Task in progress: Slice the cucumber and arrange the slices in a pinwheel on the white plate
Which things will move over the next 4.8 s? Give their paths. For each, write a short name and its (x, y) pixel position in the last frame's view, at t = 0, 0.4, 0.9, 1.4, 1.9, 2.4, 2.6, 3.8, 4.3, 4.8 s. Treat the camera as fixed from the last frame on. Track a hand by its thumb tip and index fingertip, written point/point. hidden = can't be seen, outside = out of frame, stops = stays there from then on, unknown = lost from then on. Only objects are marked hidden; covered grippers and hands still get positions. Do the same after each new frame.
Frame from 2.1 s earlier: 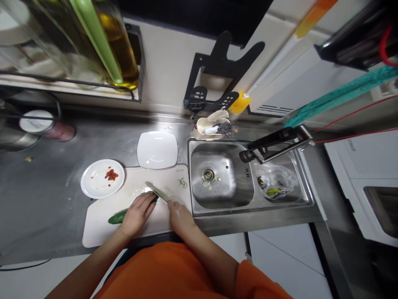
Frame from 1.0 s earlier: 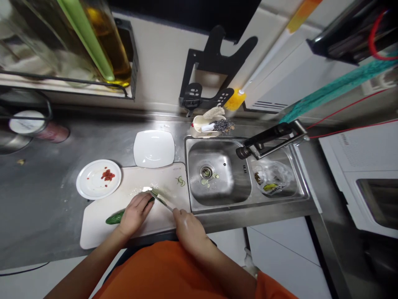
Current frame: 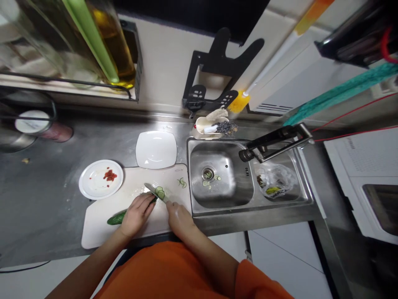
kitchen knife with black handle: (160, 194) (165, 194) (165, 203) (164, 202) (161, 197) (161, 195) (164, 198) (161, 200) (159, 194) (162, 198)
right hand: (174, 209)/(169, 208) (183, 210)/(177, 208) (182, 220)/(176, 220) (182, 218)/(176, 219) (175, 211)/(170, 211) (175, 210)/(170, 208) (180, 214)/(174, 212) (178, 215)/(172, 216) (172, 209)/(167, 208) (180, 214)/(174, 213)

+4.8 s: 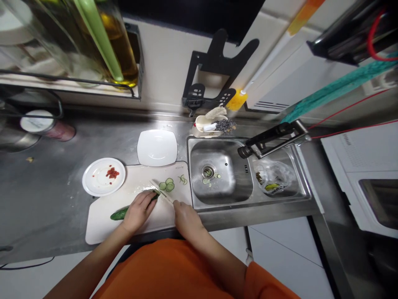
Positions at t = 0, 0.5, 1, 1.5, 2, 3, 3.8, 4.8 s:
right hand: (182, 210)/(176, 208) (184, 216)/(178, 217) (183, 214)/(177, 216) (177, 208)/(172, 209) (174, 207)/(169, 205) (182, 215)/(176, 216) (172, 205)/(168, 204) (182, 216)/(176, 216)

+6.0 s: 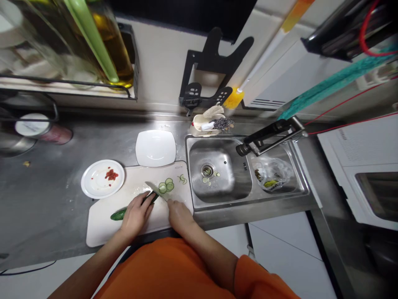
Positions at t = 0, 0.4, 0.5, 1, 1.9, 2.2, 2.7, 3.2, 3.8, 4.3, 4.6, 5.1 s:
green cucumber: (131, 208) (91, 227) (77, 231) (79, 223) stops
kitchen knife with black handle: (160, 193) (165, 190) (166, 191) (169, 192) (199, 206) (196, 203) (170, 203) (161, 197) (155, 201) (156, 204) (164, 209) (166, 210)
round cucumber slice: hidden hidden hidden hidden hidden (170, 183) (148, 190) (146, 189) (146, 188) (146, 189) (147, 191) (141, 188)
left hand: (153, 204)/(154, 194) (115, 220)/(117, 207) (103, 222)/(104, 209) (145, 211)/(149, 198) (170, 198)/(175, 189) (172, 195)/(174, 194) (145, 190)/(145, 189) (144, 192)/(144, 187) (144, 192)/(144, 187) (144, 192)/(144, 188) (143, 191)/(145, 191) (143, 184)/(146, 178)
right hand: (175, 208)/(170, 206) (181, 204)/(176, 199) (181, 203)/(177, 194) (184, 204)/(178, 192) (216, 222)/(209, 207) (211, 222)/(205, 207) (182, 214)/(179, 215) (175, 211)/(169, 203) (170, 217)/(164, 210) (171, 221)/(165, 214) (181, 227)/(173, 220) (183, 226)/(176, 221)

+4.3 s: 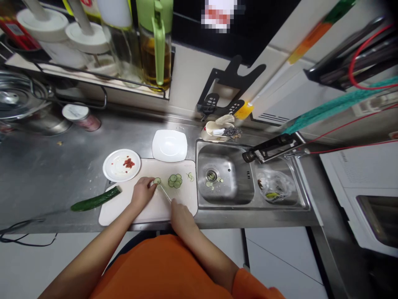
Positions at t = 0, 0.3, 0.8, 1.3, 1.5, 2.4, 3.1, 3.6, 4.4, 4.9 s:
kitchen knife with black handle: (166, 194) (172, 201) (174, 202) (175, 201) (174, 201) (171, 195) (169, 194) (170, 197) (176, 202) (175, 202)
round cucumber slice: (157, 180) (158, 182) (153, 179) (148, 176) (148, 176) (148, 176) (148, 176) (148, 176) hidden hidden
round cucumber slice: hidden hidden hidden (173, 178) (172, 179) (160, 183) (161, 183) (161, 183) (149, 175) (148, 175)
left hand: (155, 183)/(155, 180) (155, 181)/(156, 182) (156, 175)/(158, 171) (172, 178)/(173, 176) (170, 177)/(170, 178) (159, 185)/(159, 182) (159, 185)/(159, 181) (158, 185)/(158, 182) (147, 176)/(148, 172) (169, 183)/(173, 180)
right hand: (179, 211)/(173, 205) (187, 218)/(180, 212) (189, 218)/(182, 213) (189, 216)/(182, 212) (190, 215)/(183, 212) (184, 211)/(177, 206) (181, 210)/(175, 205) (183, 214)/(177, 208) (191, 220)/(184, 215) (191, 217)/(184, 214)

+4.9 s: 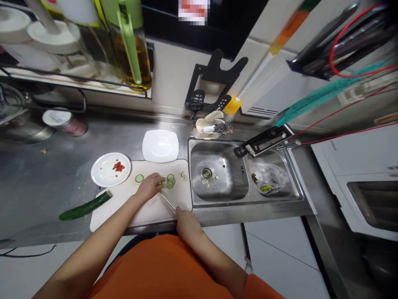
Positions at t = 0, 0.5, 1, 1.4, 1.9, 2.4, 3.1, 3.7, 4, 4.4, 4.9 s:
kitchen knife with black handle: (169, 203) (169, 202) (165, 198) (162, 194) (160, 194) (168, 202) (168, 201) (169, 202) (169, 201) (165, 196) (162, 192)
round cucumber slice: (164, 183) (160, 184) (153, 184) (153, 183) (153, 183) (153, 185) (146, 181) (139, 177) stops
round cucumber slice: hidden (164, 181) (164, 181) (164, 181) (164, 181) (164, 181) (164, 181) (164, 182) (154, 183) stops
left hand: (162, 184)/(165, 181) (155, 185)/(157, 185) (151, 186)/(152, 182) (151, 186)/(152, 182) (151, 186)/(152, 182) (149, 184)/(151, 185) (149, 179)/(151, 174) (161, 182)/(162, 183) (150, 183)/(152, 181) stops
right hand: (184, 217)/(178, 214) (185, 217)/(178, 214) (180, 213)/(174, 209) (175, 209)/(170, 205) (173, 211)/(168, 206) (183, 219)/(177, 214) (183, 218)/(177, 214) (184, 216)/(178, 213) (185, 217)/(178, 213) (181, 213)/(175, 208) (175, 207)/(170, 203)

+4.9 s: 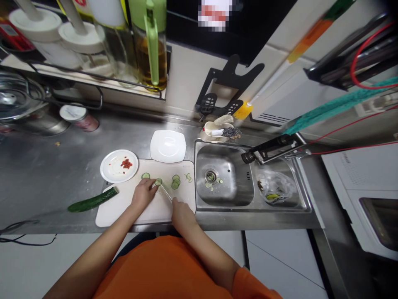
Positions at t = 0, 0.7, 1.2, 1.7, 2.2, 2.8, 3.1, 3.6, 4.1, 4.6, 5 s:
kitchen knife with black handle: (167, 193) (168, 196) (172, 200) (172, 200) (172, 201) (172, 200) (172, 200) (169, 194) (167, 193) (172, 199) (173, 200)
round cucumber slice: (159, 182) (159, 182) (148, 177) (147, 176) (146, 176) (146, 176) (146, 176) (146, 176) (146, 176) (146, 176) hidden
round cucumber slice: hidden hidden hidden hidden (174, 181) (165, 181) (160, 183) (161, 182) (160, 182) (161, 183) (147, 175)
left hand: (156, 184)/(157, 180) (156, 184)/(157, 181) (146, 176)/(145, 176) (150, 175)/(152, 174) (172, 184)/(175, 183) (164, 180)/(163, 182) (157, 182)/(159, 180) (158, 184)/(159, 181) (158, 184)/(159, 181) (156, 182)/(156, 185) (142, 175)/(142, 174)
right hand: (179, 208)/(174, 204) (182, 213)/(176, 209) (187, 219)/(181, 214) (187, 218)/(180, 214) (187, 218)/(180, 214) (187, 217)/(180, 214) (188, 218)/(181, 214) (181, 209)/(175, 206) (179, 209)/(174, 204) (188, 218)/(181, 213) (188, 218)/(180, 213)

